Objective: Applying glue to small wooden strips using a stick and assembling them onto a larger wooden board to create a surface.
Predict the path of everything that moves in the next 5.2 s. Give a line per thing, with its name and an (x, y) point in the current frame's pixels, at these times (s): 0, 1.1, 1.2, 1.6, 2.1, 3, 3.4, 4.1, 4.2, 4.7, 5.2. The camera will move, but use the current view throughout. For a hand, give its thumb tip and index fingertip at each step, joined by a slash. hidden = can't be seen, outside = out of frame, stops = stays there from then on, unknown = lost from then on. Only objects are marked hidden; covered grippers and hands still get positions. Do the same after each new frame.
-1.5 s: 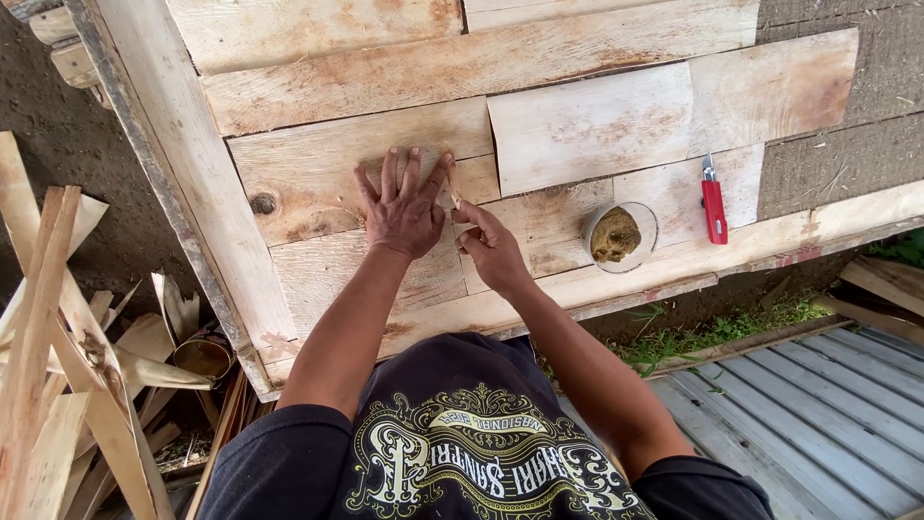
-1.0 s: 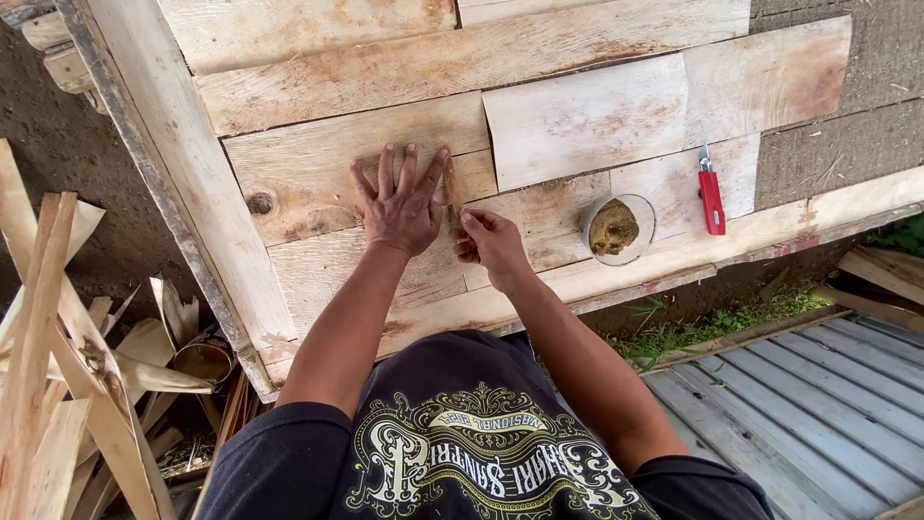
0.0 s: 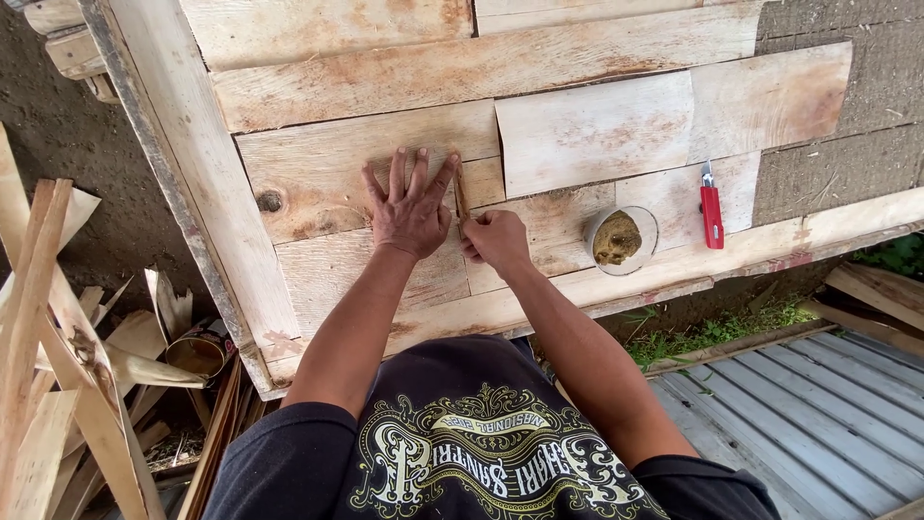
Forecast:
short brown tape strip: (461, 198) (461, 188) (461, 188) (460, 184) stops
left hand: (439, 203)/(459, 156) (444, 201)/(455, 157) (441, 199)/(454, 156) (448, 200)/(444, 156) (442, 197)/(439, 151) stops
right hand: (466, 226)/(465, 234) (531, 124)/(509, 75) (519, 125)/(500, 60) (397, 170)/(387, 91) (449, 151)/(464, 142) (470, 205)/(477, 200) (462, 207)/(476, 202) (462, 199)/(455, 153) (460, 185)/(451, 138) (464, 182)/(451, 137) (468, 244)/(461, 207)

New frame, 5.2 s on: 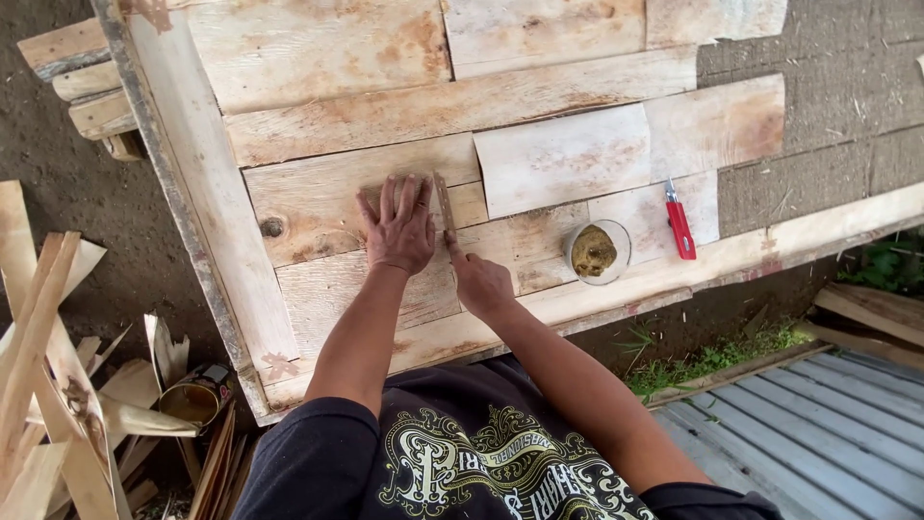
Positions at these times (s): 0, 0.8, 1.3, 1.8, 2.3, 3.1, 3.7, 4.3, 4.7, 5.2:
long perforated brown tape strip: hidden hidden hidden outside outside outside (749, 82) (697, 148) (669, 228) (668, 276)
left hand: (430, 219)/(429, 181) (429, 226)/(429, 190) (451, 227)/(445, 199) (587, 149)/(586, 122) (645, 52)/(636, 23) (691, 30)/(686, 8) (669, 62)/(653, 35) (620, 108)/(592, 82) (613, 181)/(613, 174) (622, 220)/(618, 219)
right hand: (458, 266)/(450, 234) (494, 308)/(484, 291) (510, 296)/(503, 286) (660, 141)/(658, 119) outside outside (683, 136)/(683, 141) (662, 212)/(652, 193) (649, 243)/(648, 251) (626, 282)/(619, 287)

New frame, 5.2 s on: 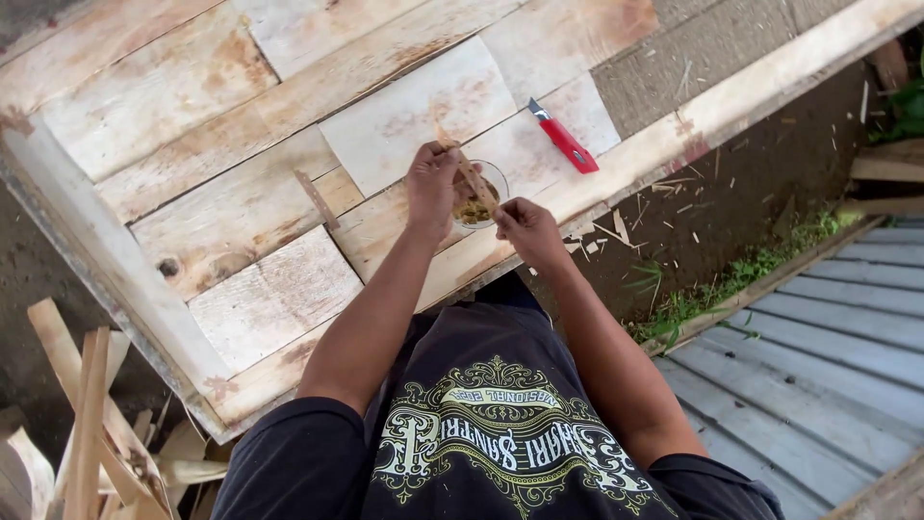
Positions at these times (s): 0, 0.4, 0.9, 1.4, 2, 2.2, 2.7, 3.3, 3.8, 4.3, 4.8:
long perforated brown tape strip: (478, 185) (484, 179) (489, 179) (496, 192) (524, 230) (534, 247) (419, 231) (371, 254) (316, 283) (321, 278) (318, 268)
left hand: (456, 148)/(454, 149) (437, 137)/(407, 103) (492, 250)/(498, 197) (478, 232)/(492, 191) (476, 230)/(489, 189) (493, 241)/(493, 188) (372, 183)/(411, 183) (317, 208)/(306, 196) (296, 219)/(296, 216) (307, 223)/(305, 223) (303, 220)/(302, 222)
right hand: (496, 210)/(497, 218) (507, 213)/(505, 226) (507, 210)/(508, 224) (509, 215)/(512, 228) (534, 236)/(531, 254) (533, 226)/(528, 245) (455, 233)/(450, 250) (426, 271)/(429, 280) (379, 313)/(379, 324) (371, 315)/(374, 323) (369, 311)/(370, 321)

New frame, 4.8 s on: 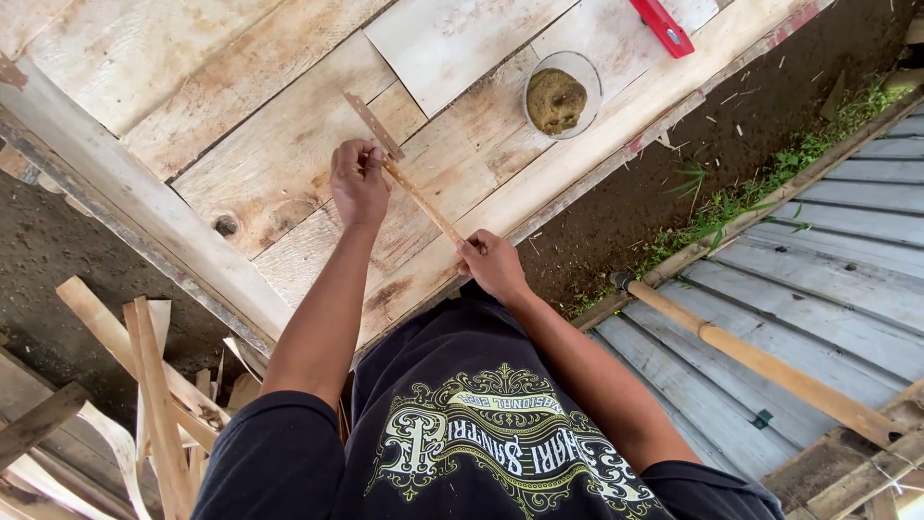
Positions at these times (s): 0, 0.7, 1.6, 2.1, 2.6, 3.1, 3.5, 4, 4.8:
long perforated brown tape strip: (423, 201) (423, 203) (421, 200) (419, 197) (428, 206) (440, 217) (438, 216) (451, 219) (441, 222)
left hand: (371, 149)/(371, 152) (374, 149)/(375, 155) (381, 143)/(371, 151) (378, 144)/(368, 149) (408, 156)/(389, 144) (440, 164)/(399, 117) (439, 169)/(388, 119) (478, 195)/(462, 144) (459, 227)/(427, 169)

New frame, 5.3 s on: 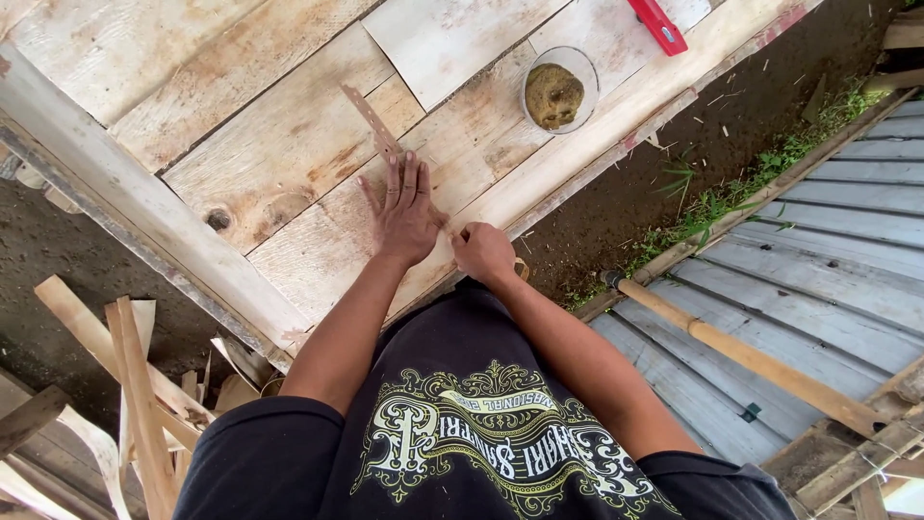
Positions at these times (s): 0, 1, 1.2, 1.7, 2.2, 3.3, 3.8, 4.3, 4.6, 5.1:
long perforated brown tape strip: (439, 218) (439, 220) (440, 222) (435, 213) (426, 199) stops
torn piece of brown tape: hidden hidden hidden hidden hidden (539, 238) (602, 203) (688, 87) outside outside
left hand: (449, 215)/(423, 165) (453, 227)/(427, 167) (443, 218)/(426, 168) (427, 195)/(413, 157) (423, 195)/(391, 149) (436, 202)/(382, 141) (460, 125)/(414, 89) (445, 110)/(394, 93) (421, 97)/(362, 71) (384, 65)/outside
right hand: (452, 235)/(459, 251) (463, 244)/(469, 248) (451, 233)/(471, 230) (446, 235)/(470, 228) (448, 233)/(471, 228) (469, 234)/(478, 223) (563, 153)/(563, 149) outside (539, 1)/outside (413, 27)/outside

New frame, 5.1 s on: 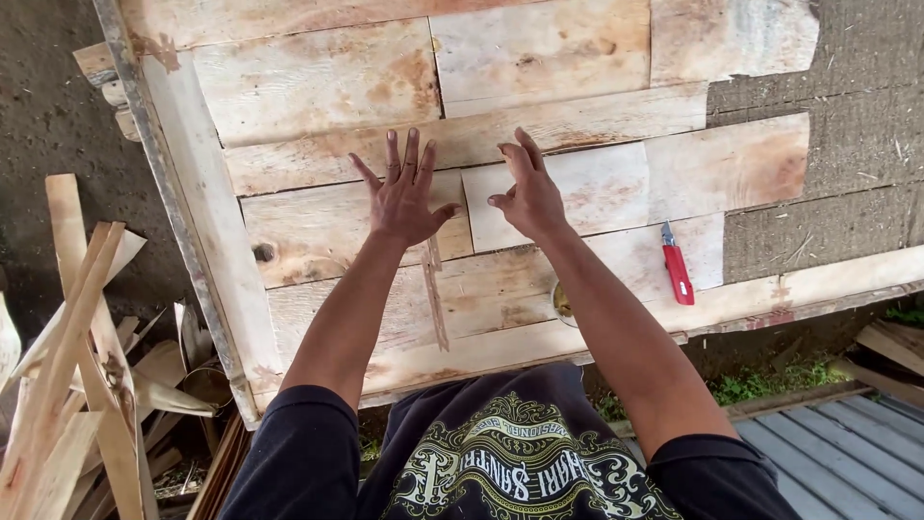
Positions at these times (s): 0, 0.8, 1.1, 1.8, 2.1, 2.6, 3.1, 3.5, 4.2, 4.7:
torn piece of brown tape: (504, 149) hidden hidden hidden hidden hidden hidden hidden hidden (528, 177)
left hand: (458, 209)/(433, 141) (455, 202)/(433, 141) (455, 202)/(434, 137) (457, 201)/(440, 141) (459, 200)/(443, 142) (469, 213)/(453, 143) (469, 220)/(457, 149) (466, 219)/(458, 149) (461, 204)/(456, 149) (492, 188)/(487, 163)
right hand: (494, 200)/(502, 150) (487, 195)/(497, 144) (487, 197)/(497, 144) (488, 196)/(499, 142) (488, 196)/(501, 140) (488, 195)/(501, 139) (489, 195)/(501, 140) (488, 194)/(501, 136) (489, 187)/(504, 122) (517, 203)/(534, 162)

